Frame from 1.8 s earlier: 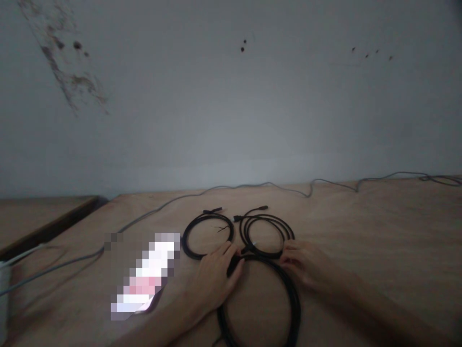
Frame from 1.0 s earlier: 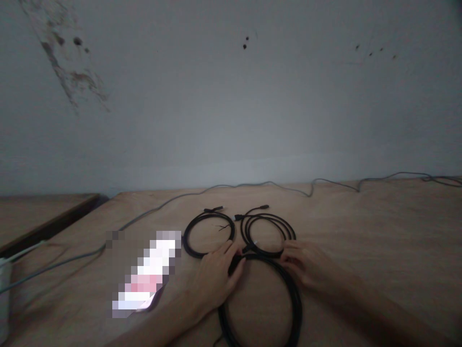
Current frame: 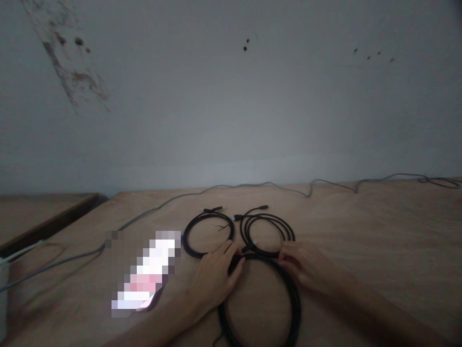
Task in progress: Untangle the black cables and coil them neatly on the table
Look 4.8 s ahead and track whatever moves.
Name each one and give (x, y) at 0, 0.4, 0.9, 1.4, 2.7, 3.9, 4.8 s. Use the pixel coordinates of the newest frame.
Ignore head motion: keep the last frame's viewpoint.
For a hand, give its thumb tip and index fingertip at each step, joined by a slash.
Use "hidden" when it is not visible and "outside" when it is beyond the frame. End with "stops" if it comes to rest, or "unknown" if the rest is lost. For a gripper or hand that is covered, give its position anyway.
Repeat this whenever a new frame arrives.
left hand: (242, 259)/(242, 259) (243, 259)/(242, 258) (242, 259)/(242, 259) (242, 260)/(241, 259) (241, 258)/(241, 258) (238, 255)/(237, 255) (226, 277)/(222, 268)
right hand: (282, 261)/(282, 267) (281, 257)/(285, 268) (284, 262)/(279, 268) (282, 264)/(284, 268) (293, 267)/(286, 265) (284, 264)/(285, 264) (278, 287)/(279, 281)

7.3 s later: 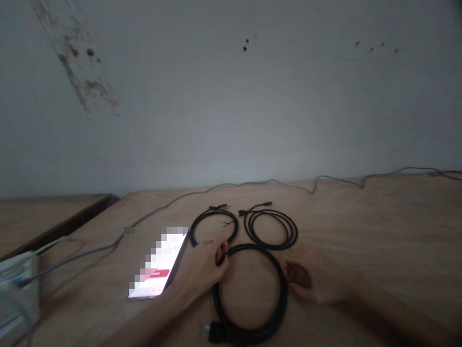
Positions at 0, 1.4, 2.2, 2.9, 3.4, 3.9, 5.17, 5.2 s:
left hand: (223, 259)/(227, 257) (235, 262)/(237, 260) stops

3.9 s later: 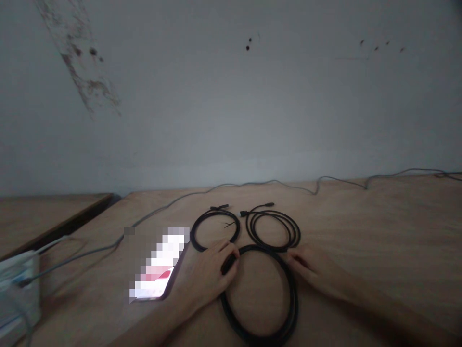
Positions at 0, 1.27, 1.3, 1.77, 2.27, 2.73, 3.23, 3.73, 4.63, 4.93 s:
large thick black cable coil: (259, 295) (259, 295) (259, 295) (259, 295) (258, 294) (259, 290) (257, 287) (255, 278) (256, 280) (256, 284)
thin black twist tie: hidden (288, 258) (289, 258) (300, 254) (297, 263) (299, 266) (301, 270) (303, 273) hidden hidden
left hand: (236, 262)/(240, 262) (235, 262)/(239, 261) (235, 262)/(239, 260) (232, 264)/(238, 261) (230, 262)/(237, 258) (229, 258)/(237, 251) (230, 260)/(236, 253) (227, 245)/(227, 247) (219, 240)/(221, 240) (220, 238)/(222, 241)

